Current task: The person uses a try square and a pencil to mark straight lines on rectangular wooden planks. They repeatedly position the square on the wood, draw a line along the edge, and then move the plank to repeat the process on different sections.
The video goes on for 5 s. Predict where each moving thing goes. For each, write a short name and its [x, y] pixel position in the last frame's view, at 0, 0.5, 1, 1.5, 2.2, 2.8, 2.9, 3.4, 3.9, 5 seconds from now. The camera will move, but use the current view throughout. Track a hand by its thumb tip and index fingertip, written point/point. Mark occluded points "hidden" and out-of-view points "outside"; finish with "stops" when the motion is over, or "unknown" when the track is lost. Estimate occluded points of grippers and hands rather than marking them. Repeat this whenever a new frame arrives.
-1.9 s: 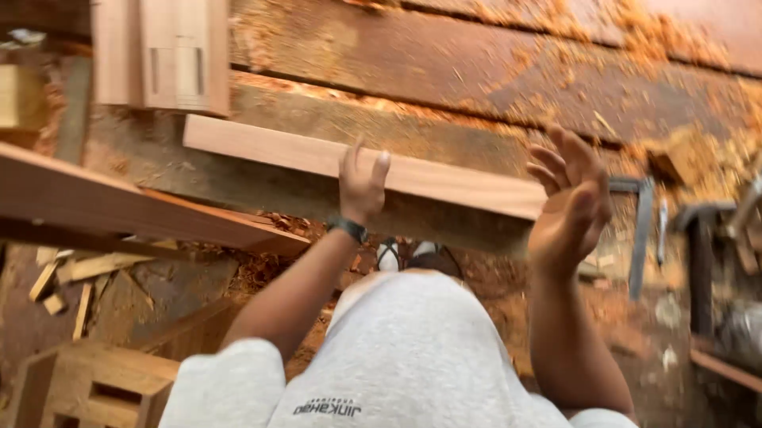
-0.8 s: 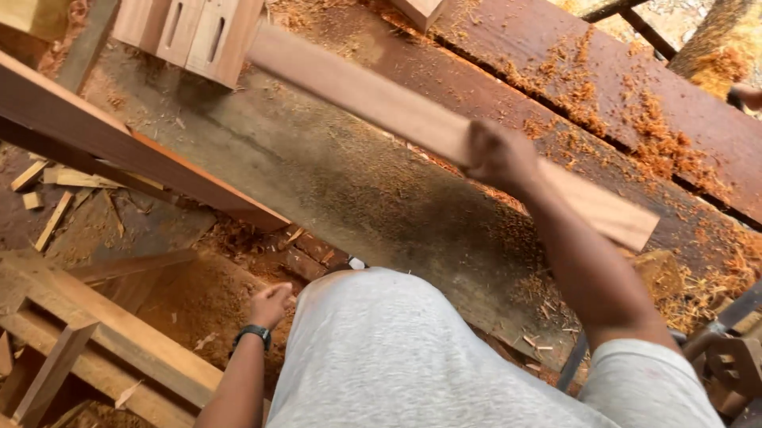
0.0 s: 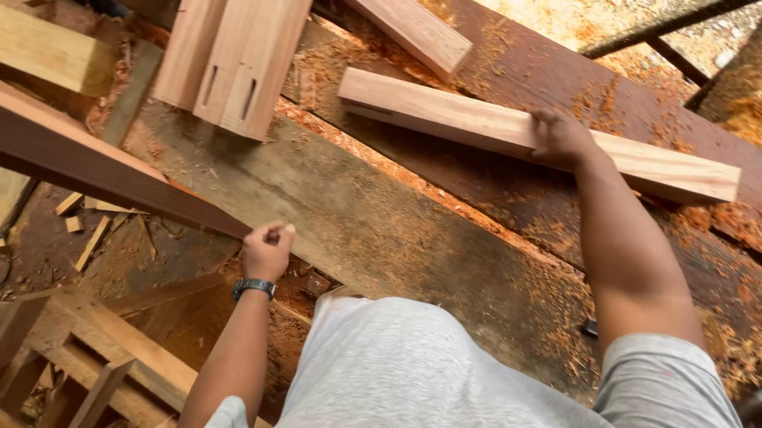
pale grained wooden plank with mortise: [538, 134] [507, 129] stops
pinkish wooden plank with mortise: [272, 48] [272, 48] outside outside [277, 33] [365, 252] [370, 262] [378, 253] [374, 240] [475, 245]
left hand: [292, 230]/[284, 226] [280, 82]/[251, 57] [310, 30]/outside [324, 13]/outside [257, 40]/[281, 16] [299, 245]/[362, 213] [303, 249]/[367, 221] [327, 249]/[383, 240] [338, 240]/[379, 215] [410, 274]/[382, 258]
right hand: [533, 155]/[530, 113] [503, 147]/[532, 114] [456, 311]/[478, 302] [424, 364]/[442, 363] [436, 347]/[453, 339] [508, 304]/[521, 284] [496, 304]/[513, 299] [497, 324]/[504, 319] [523, 358]/[516, 359] [506, 374]/[511, 362]

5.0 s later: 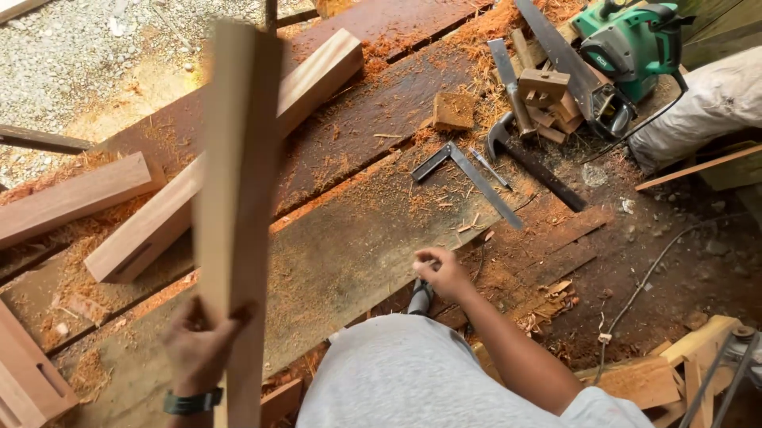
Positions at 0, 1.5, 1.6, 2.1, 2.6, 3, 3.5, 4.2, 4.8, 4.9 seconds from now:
pinkish wooden plank with mortise: [236, 244] [225, 340] [224, 342] [226, 346] [229, 359] [219, 363] [234, 334] [221, 237] [244, 187] [240, 184]
silver and white marking pen: [489, 169] [489, 169] [489, 169] [479, 163] [498, 183] [498, 205] [446, 236] [486, 263] [498, 284] [491, 277]
left hand: [249, 309]/[215, 328] [204, 348]/[227, 350] [231, 340]/[256, 360] [295, 306]/[293, 308] [293, 332]/[285, 311] [295, 331]/[282, 307] [243, 360]/[212, 319] [228, 255]/[211, 227] [255, 193]/[225, 172] [248, 189]/[215, 174]
right hand: [416, 265]/[414, 256] [390, 240]/[381, 196] [446, 194]/[453, 171] [487, 177]/[489, 169] [492, 192]/[500, 189] [499, 205]/[504, 213] [441, 236]/[443, 238] [483, 265]/[482, 267] [494, 286]/[497, 285] [487, 277]/[492, 274]

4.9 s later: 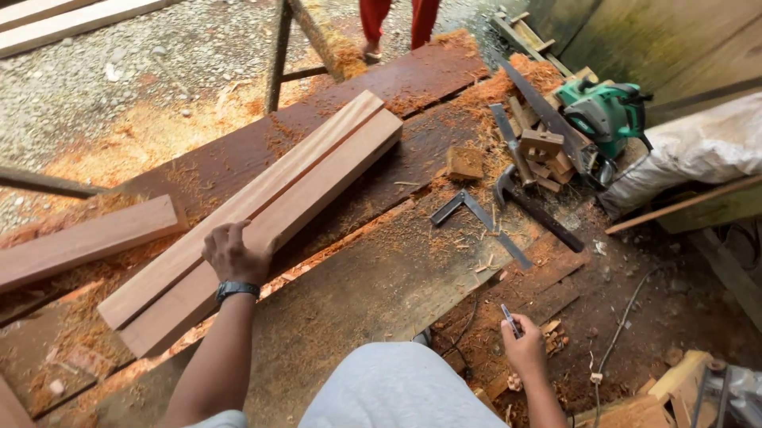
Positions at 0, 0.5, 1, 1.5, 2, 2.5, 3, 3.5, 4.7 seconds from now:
pinkish wooden plank with two mortises: [11, 408] [11, 408] outside outside outside outside outside outside [228, 391]
silver and white marking pen: [511, 321] [457, 307] [408, 326] [435, 351] [423, 339] [390, 325] [384, 326] [419, 297] [514, 235]
left hand: [277, 238]/[246, 223] [51, 398]/outside [17, 402]/outside outside outside outside [83, 422]/[95, 373] [218, 410]/[240, 396] [245, 414]/[228, 374]
right hand: [505, 322]/[508, 319] [454, 309]/[455, 303] [407, 331]/[409, 329] [431, 354]/[436, 355] [419, 341]/[424, 342] [382, 326]/[390, 339] [365, 347]/[368, 302] [394, 305]/[403, 310] [498, 243]/[513, 237]

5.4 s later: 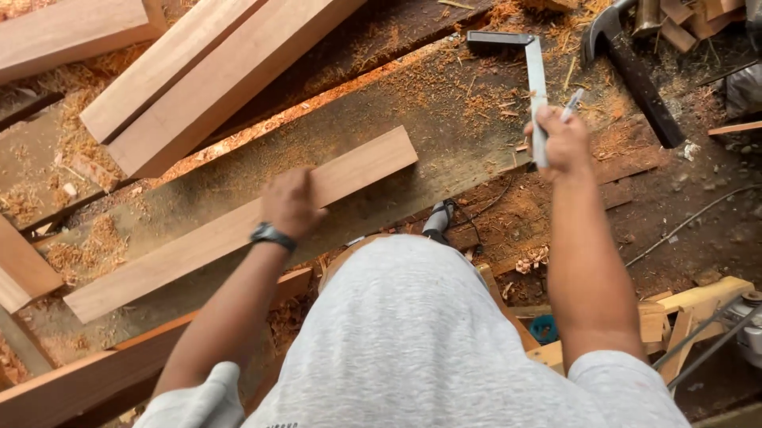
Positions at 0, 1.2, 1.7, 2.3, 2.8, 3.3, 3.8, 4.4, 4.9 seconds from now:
steel try square with black handle: [536, 74] [397, 135] [387, 115] [382, 103] [381, 102] [381, 102] [381, 104] [392, 124] [421, 109]
silver and white marking pen: [571, 106] [519, 150] [428, 142] [422, 133] [421, 132] [423, 130] [423, 129] [436, 162] [491, 177]
left hand: [325, 213]/[315, 173] [384, 171]/[380, 125] [381, 159]/[377, 125] [379, 148]/[377, 122] [378, 147]/[377, 121] [380, 148]/[377, 121] [379, 149]/[377, 122] [382, 159]/[376, 123] [427, 120]/[418, 109]
right hand: [542, 108]/[536, 113] [492, 153]/[485, 161] [422, 142]/[418, 130] [414, 133]/[411, 121] [413, 131]/[409, 121] [416, 130]/[412, 120] [417, 127]/[412, 118] [425, 161]/[420, 154] [457, 163]/[450, 168]

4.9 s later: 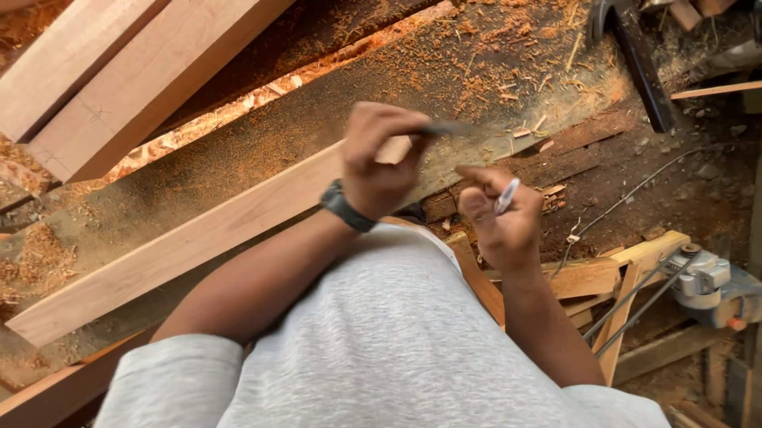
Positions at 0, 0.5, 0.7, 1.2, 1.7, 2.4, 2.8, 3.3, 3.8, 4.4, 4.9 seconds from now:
pinkish wooden plank with two mortises: [217, 228] [223, 224] [234, 205] [205, 193] stops
steel try square with black handle: [438, 127] [557, 157] [507, 156] [405, 103] [408, 98] [409, 101] stops
silver and white marking pen: [507, 196] [569, 228] [527, 210] [435, 164] [439, 164] [437, 163] [439, 163] [491, 156] [462, 139] [469, 138] [460, 136]
left hand: [440, 133]/[431, 123] [327, 205]/[317, 133] [354, 189]/[346, 145] [380, 194]/[416, 144] [388, 188]/[417, 145] stops
right hand: [473, 183]/[458, 180] [532, 211]/[531, 223] [492, 202]/[490, 210] [405, 159]/[404, 169] [408, 154]/[409, 167] [409, 156]/[408, 168] [408, 156]/[411, 169] [490, 144]/[466, 141] [456, 134]/[446, 121] [462, 141]/[449, 122] [455, 134]/[444, 116]

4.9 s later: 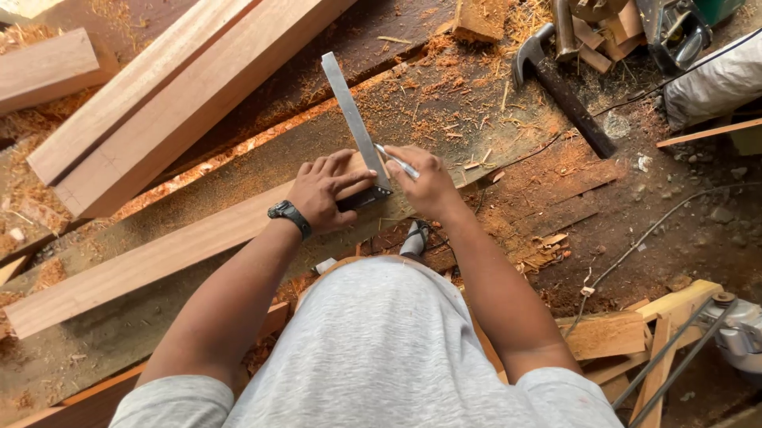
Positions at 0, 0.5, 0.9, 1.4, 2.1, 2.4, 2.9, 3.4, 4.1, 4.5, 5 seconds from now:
pinkish wooden plank with two mortises: [194, 245] [194, 245] [194, 245] [227, 238] [349, 191] stops
steel try square with black handle: [363, 143] [364, 143] [433, 153] [606, 169] [333, 191] [258, 227] [184, 268] [192, 260] [201, 251] [188, 255] [164, 257]
silver and white marking pen: [399, 163] [423, 200] [459, 194] [591, 224] [377, 251] [300, 261] [271, 241] [286, 221] [284, 221] [284, 221] [278, 216]
left hand: [350, 214]/[372, 174] [350, 217]/[367, 186] [359, 236]/[352, 190] [234, 258]/[215, 224] [360, 260]/[353, 225] [280, 278]/[276, 264] [259, 283]/[249, 264] [258, 285]/[254, 268] [270, 281]/[262, 262] [261, 286]/[256, 268] [252, 285]/[248, 271]
right hand: [392, 160]/[385, 148] [410, 203]/[418, 216] [425, 192]/[429, 193] [544, 225]/[547, 219] [350, 265]/[359, 251] [305, 284]/[308, 276] [260, 269]/[265, 241] [302, 249]/[283, 219] [303, 248]/[284, 216] [304, 248]/[283, 217] [298, 243]/[276, 208]

